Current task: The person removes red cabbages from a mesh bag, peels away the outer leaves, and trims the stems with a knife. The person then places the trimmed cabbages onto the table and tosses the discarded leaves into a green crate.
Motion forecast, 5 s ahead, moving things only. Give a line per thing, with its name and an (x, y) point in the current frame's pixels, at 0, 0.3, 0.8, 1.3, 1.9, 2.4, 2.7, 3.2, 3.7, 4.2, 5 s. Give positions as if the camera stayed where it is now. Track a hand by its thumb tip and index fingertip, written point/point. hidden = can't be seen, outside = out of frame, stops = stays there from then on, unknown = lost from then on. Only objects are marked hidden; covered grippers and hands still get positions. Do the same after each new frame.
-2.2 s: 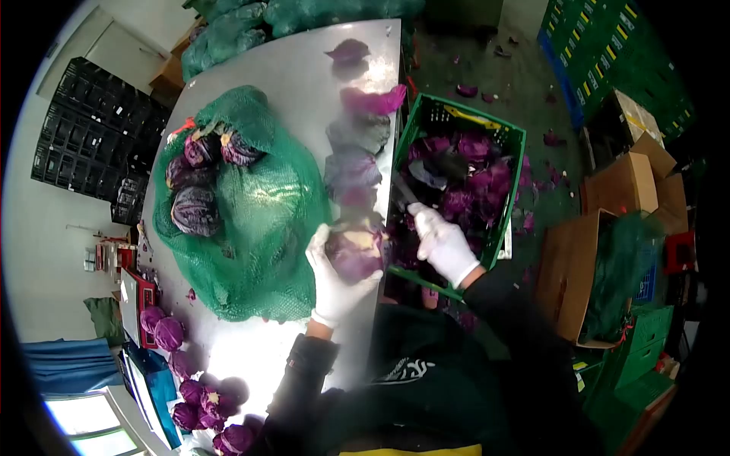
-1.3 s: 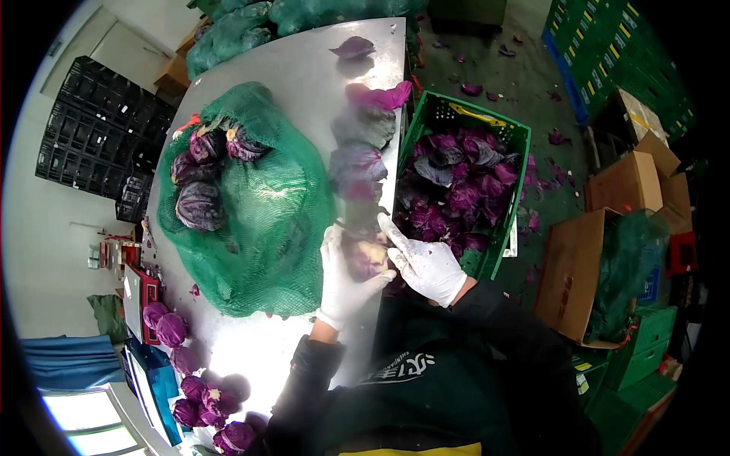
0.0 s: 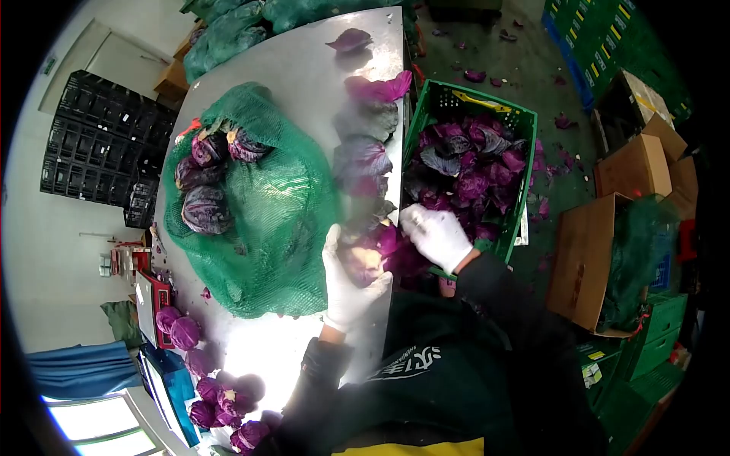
red cabbage: (365, 255) (374, 247) (381, 234) (361, 241) (374, 241) (357, 228) (360, 224) (373, 222) (370, 219) (371, 219) (372, 234)
curved knife with wooden handle: (401, 219) (406, 203) (416, 187) (401, 206) (416, 199) (388, 203) (394, 209) (394, 199) (391, 205) (411, 183) (395, 199)
purple cabbage leaf: (401, 253) (376, 289) (376, 289) (376, 289) (376, 289) (376, 289) hidden hidden hidden hidden hidden
left hand: (390, 276)/(338, 228) (382, 277)/(357, 212) (393, 264)/(354, 208) (371, 269)/(336, 211) (373, 267)/(348, 211) (347, 245)/(327, 190) (384, 242)/(322, 207) (387, 257)/(338, 197) (396, 245)/(346, 192) (394, 249)/(338, 200) (372, 272)/(341, 220)
right hand: (404, 223)/(408, 215) (397, 236)/(394, 185) (416, 195)/(421, 196) (397, 232)/(399, 194) (409, 216)/(415, 211) (376, 232)/(371, 187) (393, 221)/(394, 207) (401, 210)/(393, 189) (397, 214)/(384, 181) (401, 196)/(411, 165) (390, 215)/(397, 190)

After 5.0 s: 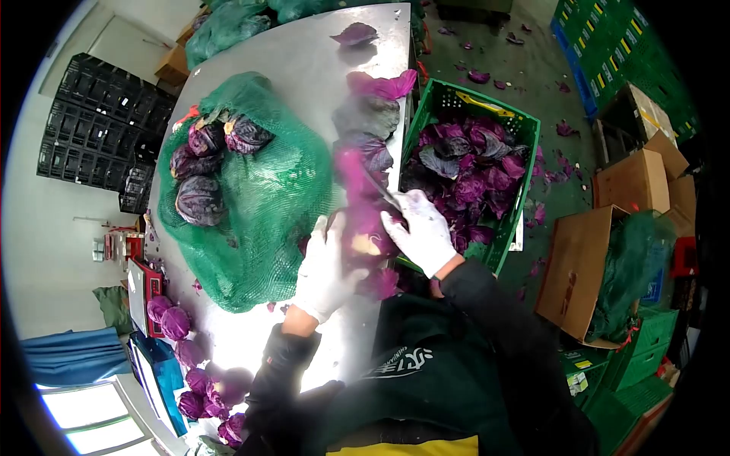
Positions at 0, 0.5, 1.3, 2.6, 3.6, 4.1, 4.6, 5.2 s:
red cabbage: (366, 236) (362, 239) (361, 244) (361, 247) (325, 278) (327, 269) (322, 271) (345, 258)
curved knife with wooden handle: (391, 202) (383, 238) (405, 199) (371, 187) (435, 119) (407, 206) (361, 209) (381, 200)
left hand: (364, 274)/(336, 220) (383, 263)/(330, 202) (389, 269)/(323, 227) (376, 275)/(338, 222) (330, 293)/(302, 254) (310, 285)/(296, 244) (346, 290)/(327, 246) (386, 278)/(367, 230)
right hand: (386, 217)/(394, 192) (391, 253)/(395, 210) (392, 217)/(403, 187) (374, 201)/(381, 192) (431, 142)/(448, 125) (397, 209)/(397, 199) (358, 248)/(355, 241) (361, 231)/(352, 218)

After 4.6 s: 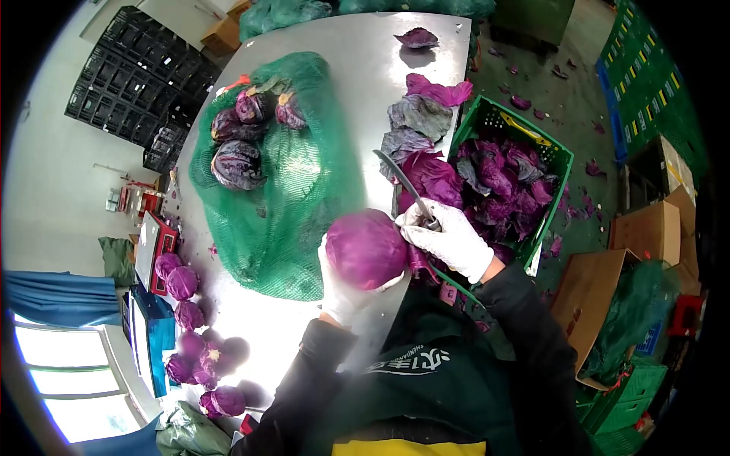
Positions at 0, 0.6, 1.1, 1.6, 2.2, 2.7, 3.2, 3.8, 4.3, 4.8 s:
red cabbage: (365, 249) (391, 240) (383, 234) (377, 229) (359, 241) (350, 242) (297, 272) (175, 366) (253, 290) (286, 280)
curved knife with wooden handle: (414, 196) (436, 191) (457, 186) (429, 208) (414, 217) (402, 220) (373, 218) (303, 261) (275, 260) (333, 267)
left hand: (387, 270)/(372, 227) (428, 264)/(415, 218) (349, 221)/(404, 216) (351, 224)/(394, 219) (316, 228)/(357, 213) (299, 235)/(347, 219) (265, 269)/(312, 249) (163, 392)/(169, 356) (216, 308)/(251, 275) (260, 295)/(273, 258)
right hand: (405, 232)/(401, 225) (414, 215)/(404, 203) (438, 216)/(442, 210) (408, 234)/(403, 199) (392, 228)/(391, 222) (385, 223)/(384, 225) (358, 228)/(356, 241) (295, 272)/(300, 274) (266, 308)/(273, 263) (307, 289)/(309, 257)

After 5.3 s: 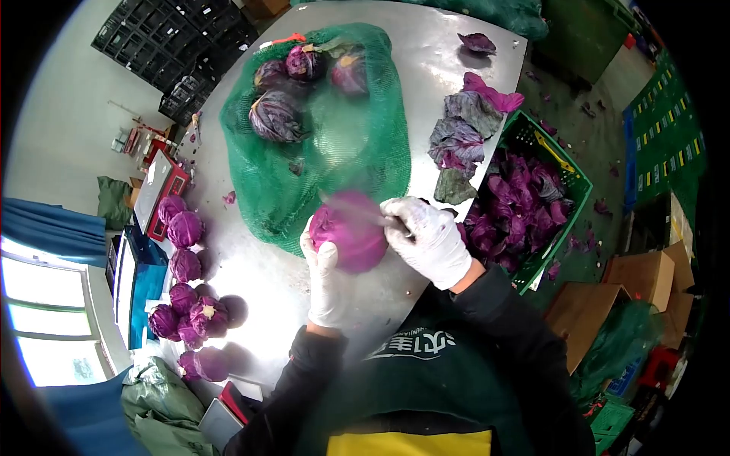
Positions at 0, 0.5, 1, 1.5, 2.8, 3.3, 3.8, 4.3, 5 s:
red cabbage: (349, 231) (349, 232) (352, 234) (353, 232) (422, 229) (424, 228) (400, 246) (400, 240) (432, 228)
curved knife with wooden handle: (380, 218) (396, 224) (406, 220) (401, 228) (450, 217) (443, 226) (457, 197) (524, 166) (507, 179)
purple cabbage leaf: hidden hidden hidden hidden hidden hidden (441, 209) (503, 170) hidden
left hand: (328, 247)/(320, 216) (331, 244)/(320, 215) (302, 234)/(357, 221) (305, 233)/(362, 220) (435, 259)/(407, 197) (437, 259)/(412, 198) (402, 280)/(374, 220) (416, 269)/(370, 207) (443, 262)/(409, 188)
right hand: (389, 224)/(389, 209) (385, 231)/(389, 217) (384, 243)/(389, 217) (383, 257)/(390, 228) (459, 239)/(456, 217) (439, 240)/(447, 213) (463, 206)/(452, 201) (515, 175)/(518, 165) (499, 195)/(511, 172)

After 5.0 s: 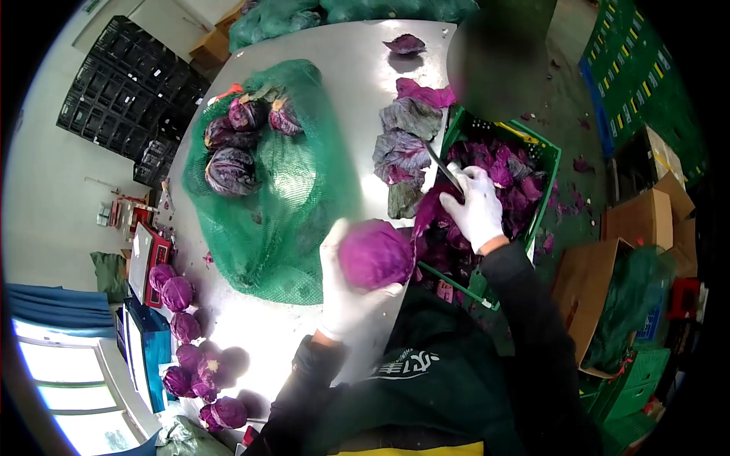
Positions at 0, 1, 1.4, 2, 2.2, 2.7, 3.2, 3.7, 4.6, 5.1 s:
red cabbage: (374, 254) (368, 250) (350, 245) (336, 236) (337, 235) (341, 237) (287, 261) (149, 363) hidden hidden
curved knife with wooden handle: (452, 179) (419, 210) (390, 236) (347, 268) (344, 274) (392, 240) (351, 232) (356, 250) (381, 228) (457, 190)
left hand: (396, 283)/(341, 223) (347, 245)/(350, 225) (322, 238)/(342, 225) (328, 240)/(319, 224) (333, 237)/(316, 225) (360, 279)/(299, 216) (277, 284)/(269, 239) (157, 354)/(138, 366) (167, 245)/(160, 237) (220, 167)/(211, 164)
right hand: (446, 197)/(455, 170) (404, 240)/(407, 233) (393, 247)/(390, 221) (353, 273)/(344, 251) (353, 282)/(348, 272) (386, 220)/(372, 227) (325, 260)/(322, 224) (335, 251)/(333, 244) (367, 234)/(361, 214) (444, 191)/(441, 173)

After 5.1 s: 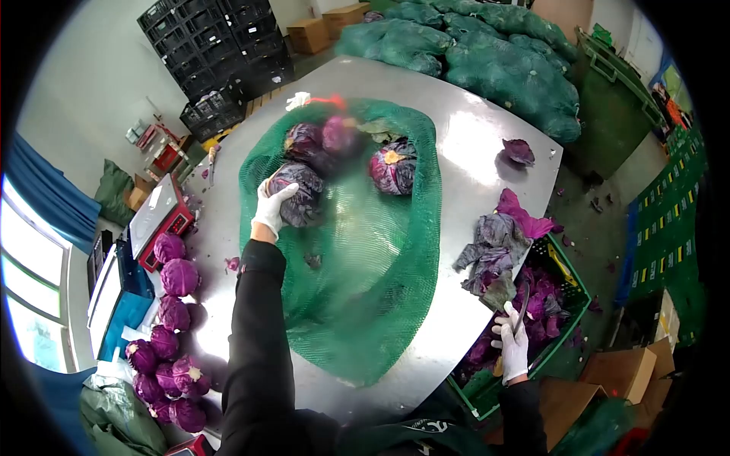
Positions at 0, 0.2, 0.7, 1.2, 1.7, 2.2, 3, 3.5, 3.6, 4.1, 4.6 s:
curved knife with wooden handle: (516, 328) (514, 324) (508, 297) hidden hidden hidden hidden (520, 317) (520, 318) (524, 320) (513, 314)
red cabbage with dark outer leaves: (295, 194) (295, 187) (459, 285) (479, 328) (503, 320) (507, 325) (512, 330) (511, 334) (510, 334) (503, 329) (493, 323)
left hand: (297, 186)/(284, 173) (280, 188)/(289, 188) (455, 317)/(468, 302) (491, 363)/(494, 337) (492, 388)/(498, 361) (477, 379)/(475, 353) (503, 352)/(501, 335) (513, 345)/(515, 327) (512, 344)/(513, 328) (492, 342)/(486, 315) (482, 333)/(478, 305)
right hand: (506, 326)/(509, 306) (505, 318)/(506, 302) (481, 314)/(500, 283) (479, 363)/(516, 322) (484, 341)/(533, 311) (496, 364)/(535, 320) (491, 351)/(532, 310) (492, 355)/(532, 311) (493, 354)/(534, 311) (497, 362)/(535, 312) (488, 354)/(521, 309)

